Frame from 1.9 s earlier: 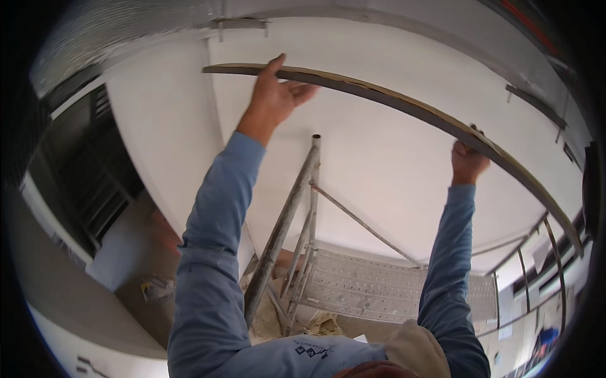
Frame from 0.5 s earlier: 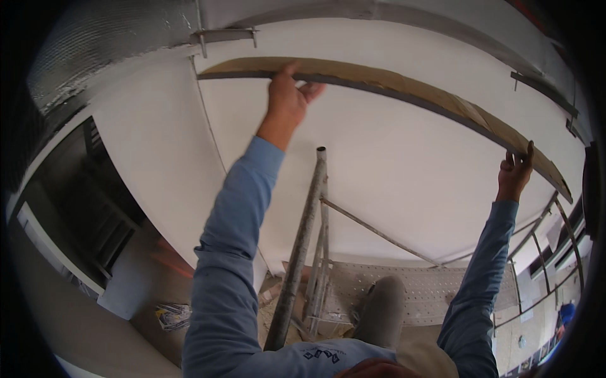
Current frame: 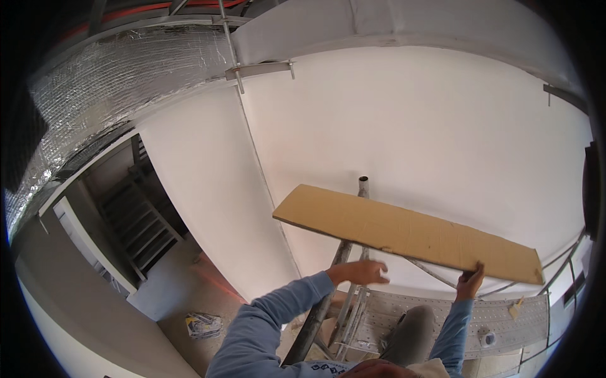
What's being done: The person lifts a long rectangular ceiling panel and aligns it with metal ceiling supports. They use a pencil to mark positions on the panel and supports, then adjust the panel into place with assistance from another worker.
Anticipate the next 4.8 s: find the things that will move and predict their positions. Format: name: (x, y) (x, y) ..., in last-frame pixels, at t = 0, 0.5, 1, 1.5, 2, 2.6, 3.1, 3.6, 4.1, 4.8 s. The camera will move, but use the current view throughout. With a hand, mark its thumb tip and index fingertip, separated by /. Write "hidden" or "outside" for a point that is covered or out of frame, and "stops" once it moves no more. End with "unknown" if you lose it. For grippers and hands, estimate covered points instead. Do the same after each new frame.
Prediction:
long tan panel with dark edge: (407, 234) (372, 231) (376, 241) (381, 240) (377, 237) (373, 230) (374, 245) stops
left hand: (387, 283)/(383, 274) (379, 279)/(374, 275) (367, 271)/(368, 269) (369, 266)/(371, 265) (368, 265)/(370, 264) (381, 265)/(380, 264) (373, 262)/(374, 263) (368, 261)/(373, 251) (373, 263)/(376, 259) (230, 71)/(234, 70)
right hand: (480, 260)/(477, 266) (437, 282)/(432, 283) (421, 275)/(413, 280) (420, 273)/(411, 279) (429, 277)/(420, 283) (438, 283)/(435, 287) (436, 285)/(434, 288) (416, 300)/(420, 300) (411, 310)/(412, 310) (427, 284)/(428, 284)

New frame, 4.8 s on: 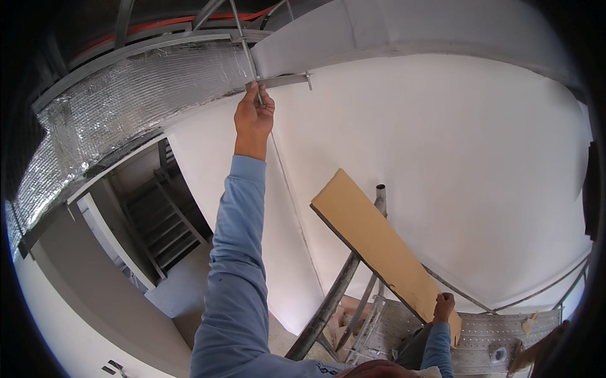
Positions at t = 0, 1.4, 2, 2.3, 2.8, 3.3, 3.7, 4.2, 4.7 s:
long tan panel with dark edge: (390, 255) (386, 259) (388, 241) (370, 228) stops
short yellow pencil: hidden hidden (329, 158) (300, 149) (242, 134) (247, 54) (249, 50) (251, 45) (250, 44)
left hand: (250, 84)/(254, 83) (249, 85)/(258, 87) (327, 147)/(331, 147) (371, 219)/(369, 201) (247, 134)/(251, 132) (249, 58)/(242, 64) (252, 59)/(246, 59) (253, 53)/(246, 58) (249, 53)/(242, 53)
right hand: (441, 294)/(442, 294) (434, 293)/(433, 294) (439, 274)/(434, 276) (384, 188)/(370, 184) (272, 88)/(271, 87) (254, 89)/(249, 90) (257, 86)/(258, 84) (257, 81)/(258, 87) (254, 80)/(255, 87)

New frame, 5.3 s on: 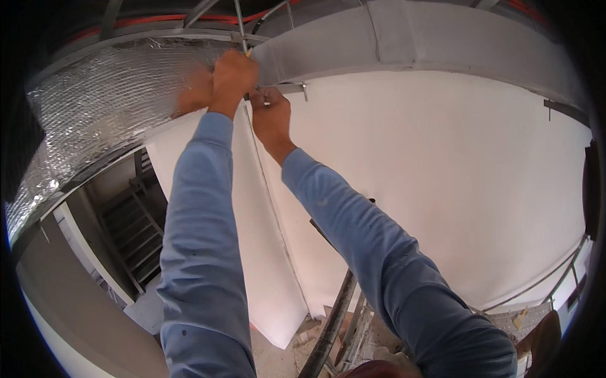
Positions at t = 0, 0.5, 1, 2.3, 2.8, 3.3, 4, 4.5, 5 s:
short yellow pencil: (249, 53) (251, 54) hidden (232, 67) (239, 107) (240, 101) (238, 104) stops
left hand: (248, 59)/(237, 62) (256, 63)/(243, 64) (258, 64)/(247, 64) (243, 65)/(236, 81) (256, 95)/(248, 103) (255, 91)/(249, 113) (255, 97)/(234, 100) stops
right hand: (251, 90)/(252, 95) (254, 98)/(254, 100) (259, 94)/(254, 98) (332, 76)/(328, 69) (321, 70)/(326, 71) (324, 73)/(328, 75) (326, 74)/(326, 75) stops

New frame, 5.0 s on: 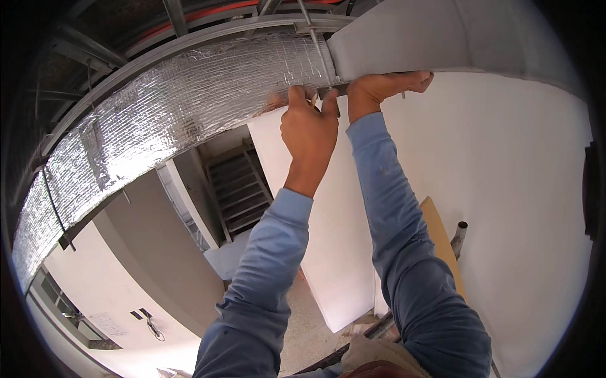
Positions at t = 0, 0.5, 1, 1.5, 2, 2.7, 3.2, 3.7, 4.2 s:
short yellow pencil: (312, 102) (311, 102) (309, 116) (316, 110) hidden hidden (304, 134) hidden hidden
left hand: (334, 95)/(309, 98) (330, 100)/(309, 104) (334, 97)/(318, 122) (337, 98)/(321, 132) (326, 102)/(322, 133) (328, 101)/(329, 126) (320, 119)/(320, 140) (324, 61)/(311, 61) (334, 65)/(318, 64)
right hand: (424, 72)/(428, 70) (427, 75)/(427, 71) (423, 70)/(427, 69) (415, 62)/(422, 63) (411, 59)/(424, 63) (428, 74)/(426, 66) (429, 75)/(425, 69) (338, 104)/(335, 96) (343, 118)/(349, 99)

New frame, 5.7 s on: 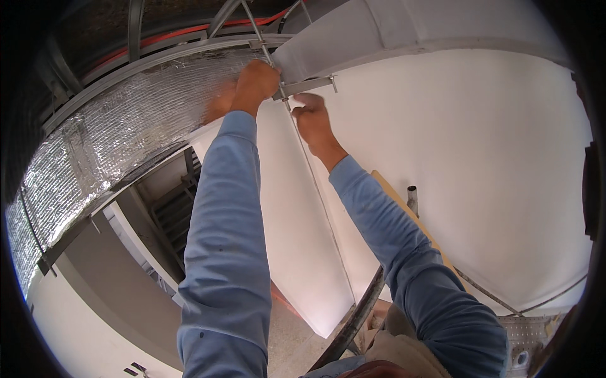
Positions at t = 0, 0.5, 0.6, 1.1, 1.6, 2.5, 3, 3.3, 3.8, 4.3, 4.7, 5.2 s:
left hand: (277, 71)/(263, 73) (278, 71)/(264, 75) (279, 72)/(263, 74) (279, 72)/(264, 75) (279, 71)/(264, 75) (278, 71)/(262, 74) (274, 74)/(267, 77) (275, 73)/(266, 78) (276, 69)/(266, 79) (279, 75)/(266, 77) (278, 71)/(263, 78) (285, 77)/(282, 86)
right hand: (296, 110)/(289, 105) (301, 107)/(292, 99) (299, 108)/(291, 99) (299, 111)/(293, 101) (300, 114)/(294, 103) (303, 112)/(295, 106) (341, 93)/(338, 83) (340, 85)/(335, 81) (332, 78)/(332, 79) (333, 83)/(333, 80) (330, 79)/(331, 81) (328, 79)/(329, 81)

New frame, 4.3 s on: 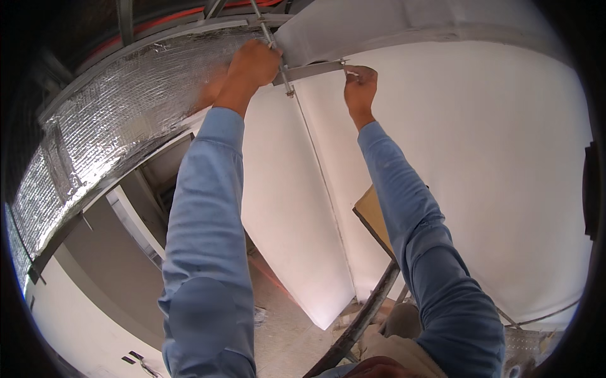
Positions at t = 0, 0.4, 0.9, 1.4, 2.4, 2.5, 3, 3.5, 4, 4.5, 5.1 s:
left hand: (282, 57)/(268, 60) (281, 52)/(265, 60) (288, 60)/(284, 70) (345, 78)/(350, 83) (346, 79)/(350, 82) (346, 79)/(350, 81) (348, 75)/(350, 78) stops
right hand: (345, 69)/(345, 65) (341, 64)/(342, 66) (339, 64)/(340, 66) (346, 65)/(343, 65) (346, 72)/(343, 68) (347, 72)/(344, 68) (357, 71)/(354, 66) (343, 65)/(345, 67) (351, 71)/(348, 68) (350, 67)/(347, 63) (354, 75)/(347, 67)

